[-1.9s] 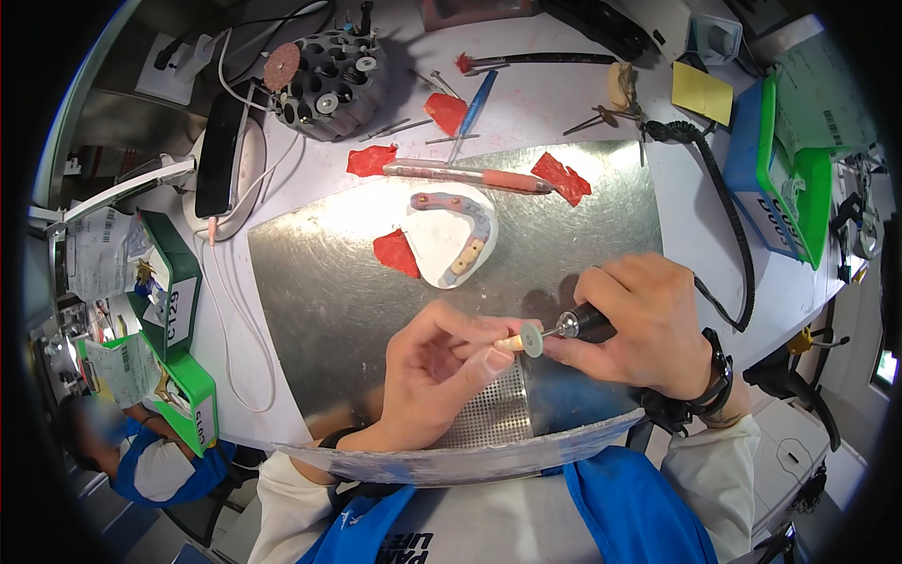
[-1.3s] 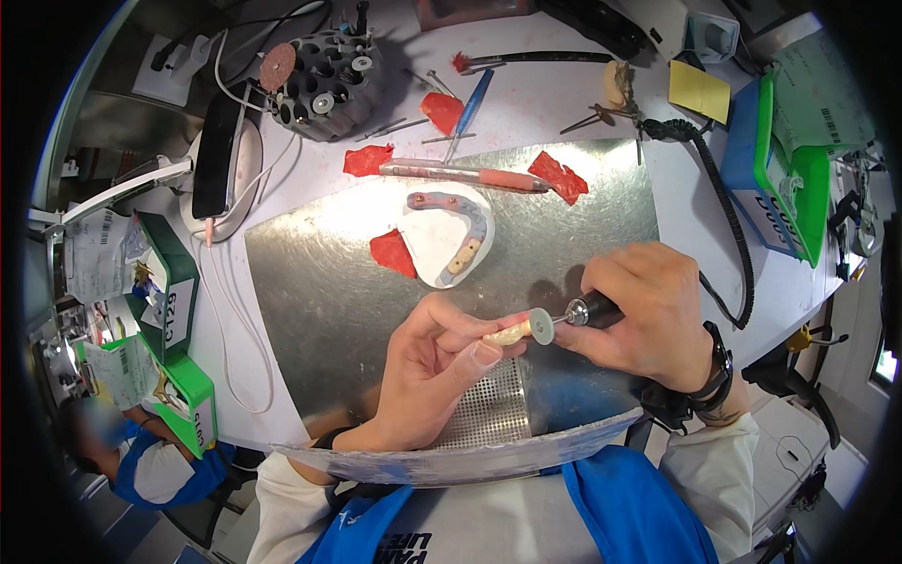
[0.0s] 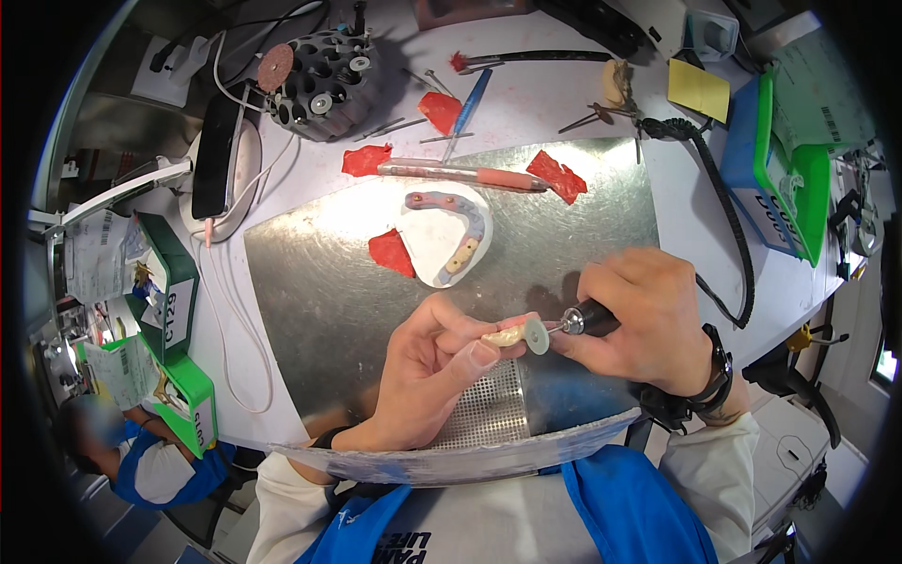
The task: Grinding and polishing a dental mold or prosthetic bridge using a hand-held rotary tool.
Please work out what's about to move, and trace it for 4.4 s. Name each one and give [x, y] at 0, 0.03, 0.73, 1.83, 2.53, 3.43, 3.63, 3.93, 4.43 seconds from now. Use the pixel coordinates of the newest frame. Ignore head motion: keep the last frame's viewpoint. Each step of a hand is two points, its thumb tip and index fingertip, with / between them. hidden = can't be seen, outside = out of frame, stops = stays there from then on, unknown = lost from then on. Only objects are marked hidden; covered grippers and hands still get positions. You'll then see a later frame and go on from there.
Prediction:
black rotary handpiece with green grinding disc: [592, 317] [592, 317] [590, 343] [601, 290] [587, 320] [581, 329] [587, 324] [587, 324] [580, 333]
small ivory dental bridge: [507, 336] [507, 336] [527, 337] [518, 332] stops
left hand: [481, 348]/[476, 337] [481, 348]/[477, 338] [501, 331]/[544, 318] [484, 344]/[499, 327] [484, 338]/[492, 332] [488, 345]/[490, 343] stops
right hand: [560, 334]/[601, 302] [560, 334]/[601, 303] [563, 356]/[532, 317] [564, 318]/[569, 274] [549, 342]/[591, 308] [552, 347]/[593, 313] stops

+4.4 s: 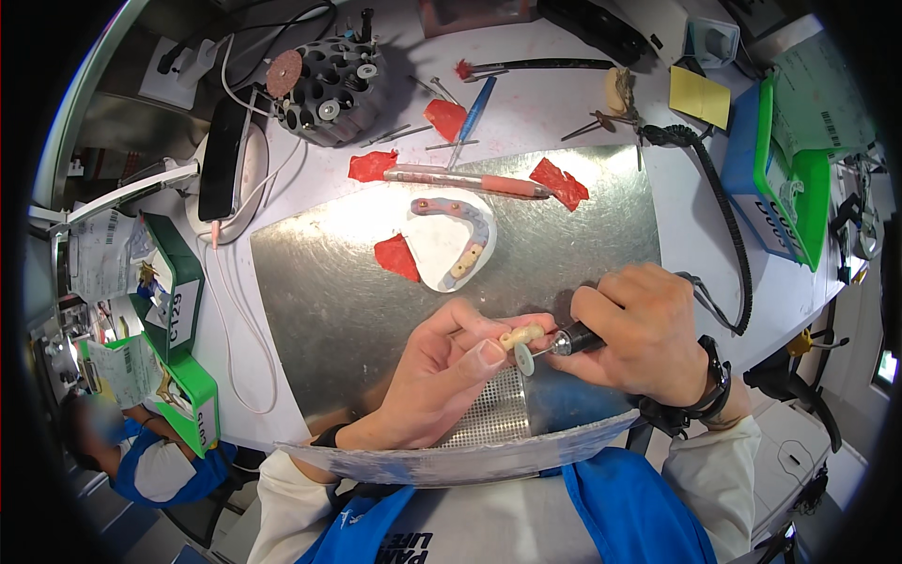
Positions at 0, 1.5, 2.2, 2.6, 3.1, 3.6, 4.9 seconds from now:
black rotary handpiece with green grinding disc: [581, 337] [595, 299] [603, 230] [608, 255] [584, 314] [584, 326] [594, 323]
small ivory dental bridge: [521, 336] [539, 297] hidden hidden [509, 334] stops
left hand: [492, 347]/[495, 341] [516, 306]/[527, 301] [495, 299]/[521, 269] [517, 311]/[530, 294] [488, 339]/[495, 332] [490, 348]/[493, 343] [480, 345]/[493, 339]
right hand: [549, 351]/[596, 320] [558, 324]/[604, 299] [585, 250]/[583, 205] [587, 267]/[595, 239] [549, 334]/[598, 306] [551, 346]/[597, 315] [555, 342]/[605, 314]

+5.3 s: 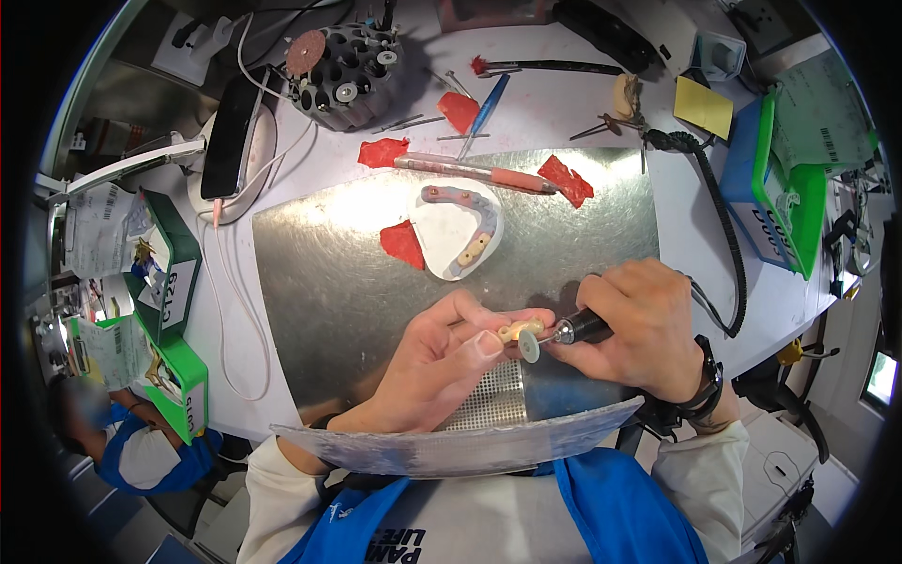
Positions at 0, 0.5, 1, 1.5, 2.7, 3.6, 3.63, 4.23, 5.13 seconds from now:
black rotary handpiece with green grinding disc: [585, 326] [582, 329] [587, 324] [587, 324] [605, 304] [580, 295] [580, 295] [580, 298] [590, 319]
left hand: [493, 338]/[499, 332] [496, 340]/[496, 328] [497, 343]/[497, 334] [499, 347]/[501, 332] [479, 322]/[503, 301] [478, 327]/[479, 322] [479, 328]/[479, 323] [479, 328]/[483, 320] [496, 336]/[499, 308]
right hand: [546, 344]/[598, 310] [545, 345]/[596, 315] [554, 337]/[598, 313] [555, 335]/[599, 313] [568, 320]/[602, 295] [543, 318]/[585, 290] [543, 318]/[586, 292] [542, 321]/[590, 298] [544, 335]/[554, 299]

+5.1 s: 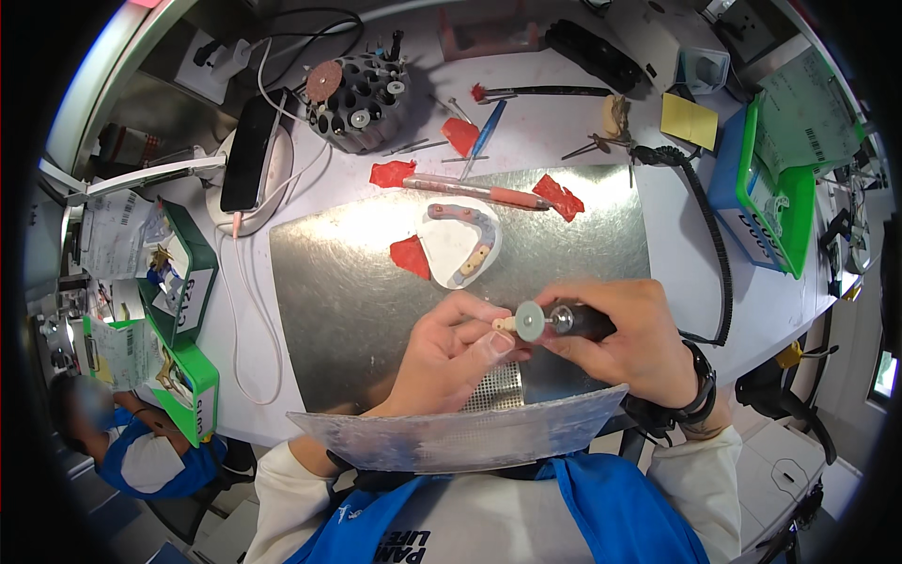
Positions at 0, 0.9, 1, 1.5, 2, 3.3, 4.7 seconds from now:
small ivory dental bridge: [507, 324] [519, 340] stops
left hand: [496, 339]/[499, 314] [516, 364]/[537, 342] [510, 360]/[533, 335] [513, 360]/[535, 337] [512, 366]/[534, 329] [514, 365]/[532, 329] [511, 359]/[531, 330]
right hand: [541, 337]/[549, 304] [547, 356]/[542, 324] [550, 343]/[563, 310] [554, 346]/[595, 316] [559, 345]/[593, 317] stops

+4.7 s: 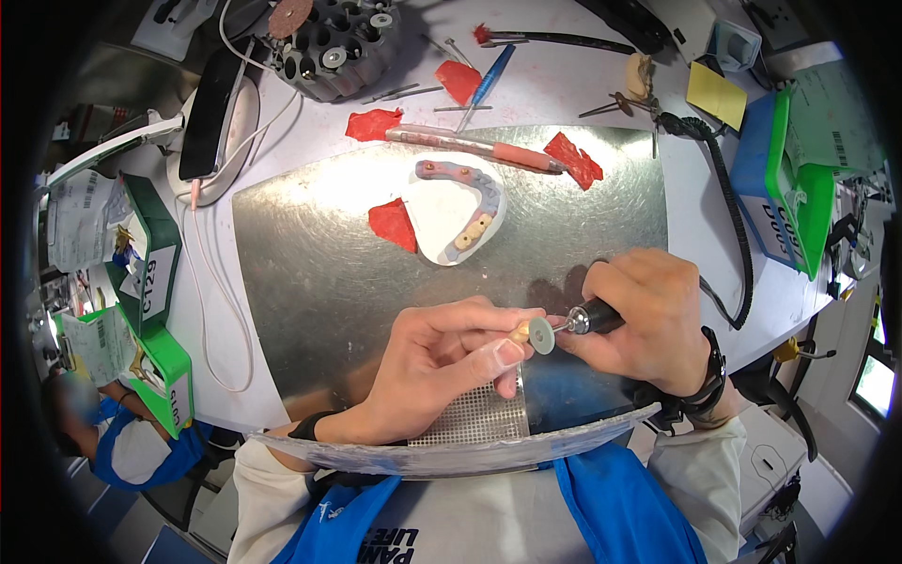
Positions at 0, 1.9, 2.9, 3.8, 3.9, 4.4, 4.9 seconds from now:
black rotary handpiece with green grinding disc: [598, 316] [600, 312] [606, 316] [610, 333] [609, 323] [594, 311] [588, 312]
left hand: [512, 351]/[536, 317] [493, 352]/[483, 327] [498, 340]/[491, 315] [503, 346]/[522, 306] [501, 333]/[514, 297] [494, 340]/[495, 320] [496, 336]/[497, 315]
right hand: [566, 326]/[604, 303] [551, 333]/[607, 303] [555, 330]/[604, 304] [560, 347]/[556, 307] [554, 350]/[560, 307] [544, 333]/[596, 300] [541, 341]/[587, 298]

